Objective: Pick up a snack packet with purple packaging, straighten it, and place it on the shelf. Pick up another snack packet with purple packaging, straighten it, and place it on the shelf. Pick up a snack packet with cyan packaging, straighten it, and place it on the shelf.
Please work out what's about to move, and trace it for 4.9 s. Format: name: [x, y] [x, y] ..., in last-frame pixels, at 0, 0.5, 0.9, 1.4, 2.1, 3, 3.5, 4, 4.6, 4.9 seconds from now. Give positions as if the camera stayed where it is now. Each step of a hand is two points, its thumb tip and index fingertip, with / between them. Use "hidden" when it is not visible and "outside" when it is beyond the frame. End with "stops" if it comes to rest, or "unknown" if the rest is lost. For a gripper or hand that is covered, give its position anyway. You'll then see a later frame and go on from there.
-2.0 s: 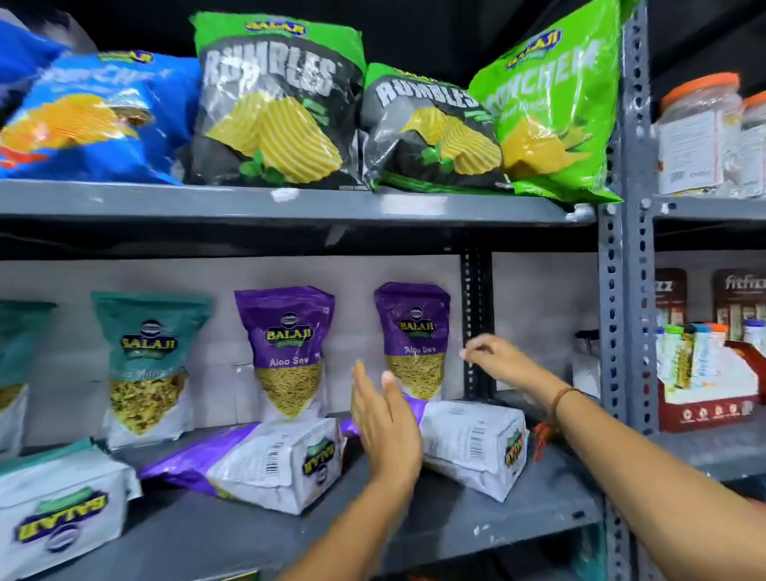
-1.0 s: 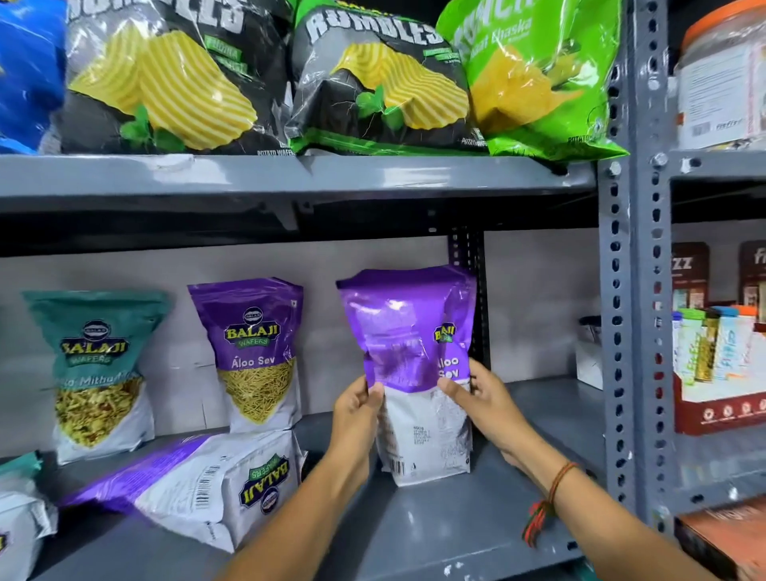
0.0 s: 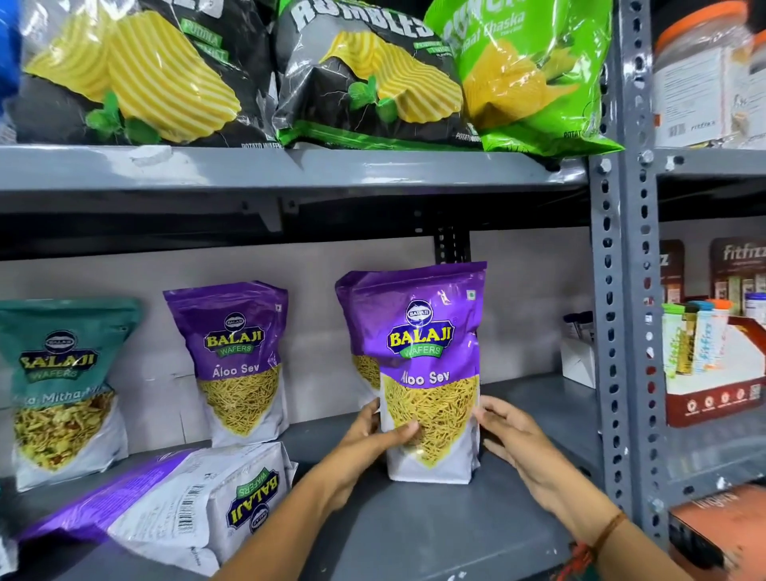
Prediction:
purple Balaji Aloo Sev packet: [177, 503] [177, 503] [177, 503] [163, 511] [181, 420] [223, 411] [221, 409] stops
cyan Balaji Khatta Mitha Mix packet: [6, 549] [6, 549] [6, 549] [6, 549] [6, 549] [6, 549] [6, 549] [6, 549] [27, 550] [22, 474]
left hand: [419, 432]/[402, 406] [435, 427]/[387, 394] [169, 438]/[76, 440] [165, 494]/[185, 475] [167, 480]/[169, 435] [196, 432]/[214, 430] [214, 478]/[189, 450] outside outside outside
right hand: [470, 412]/[460, 405] [448, 400]/[476, 352] [244, 377]/[244, 359] [205, 462]/[229, 483] [212, 493]/[236, 430] [247, 476]/[266, 444] [264, 480]/[263, 464] [42, 398]/[65, 347] outside outside

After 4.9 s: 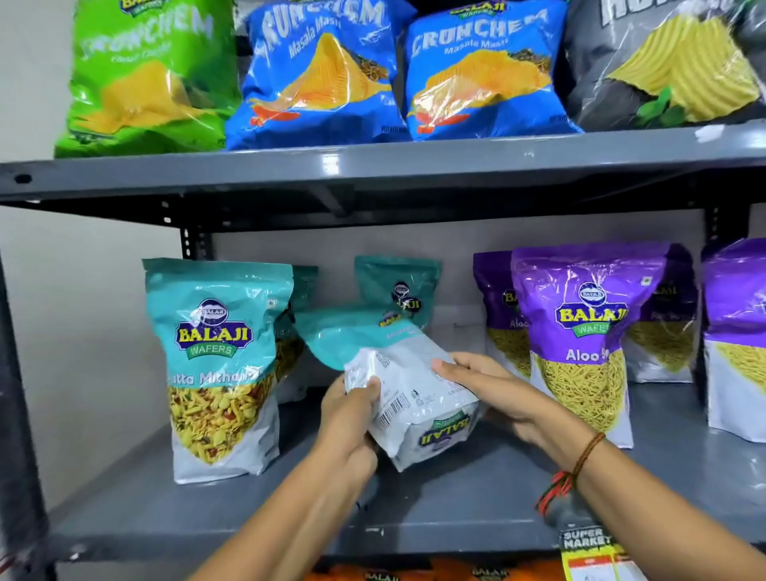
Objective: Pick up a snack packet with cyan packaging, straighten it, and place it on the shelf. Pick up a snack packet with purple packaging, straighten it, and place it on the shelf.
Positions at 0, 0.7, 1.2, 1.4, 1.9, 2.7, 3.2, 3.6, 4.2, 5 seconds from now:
purple Balaji Aloo Sev packet: [583, 347] [583, 347] [583, 347] [583, 347] [583, 347] [583, 347] [583, 347] [583, 347] [564, 349] [540, 352]
cyan Balaji Khatta Mitha Mix packet: [395, 381] [405, 358] [425, 359] [426, 356] [422, 349] [412, 353] [388, 356] [376, 358] stops
left hand: [380, 387]/[384, 365] [371, 366]/[382, 370] [396, 412]/[400, 413] [414, 406]/[382, 379] [432, 413]/[401, 386] [410, 425]/[384, 386] [401, 387]/[333, 337] [570, 389]/[508, 320] [593, 439]/[550, 402] [764, 340]/[676, 268]
right hand: [432, 371]/[425, 376] [421, 425]/[449, 371] [421, 414]/[442, 380] [447, 410]/[451, 384] [454, 400]/[456, 377] [437, 408]/[437, 384] [424, 403]/[436, 364] [614, 338]/[651, 313] [610, 425]/[588, 388] [727, 336]/[750, 304]

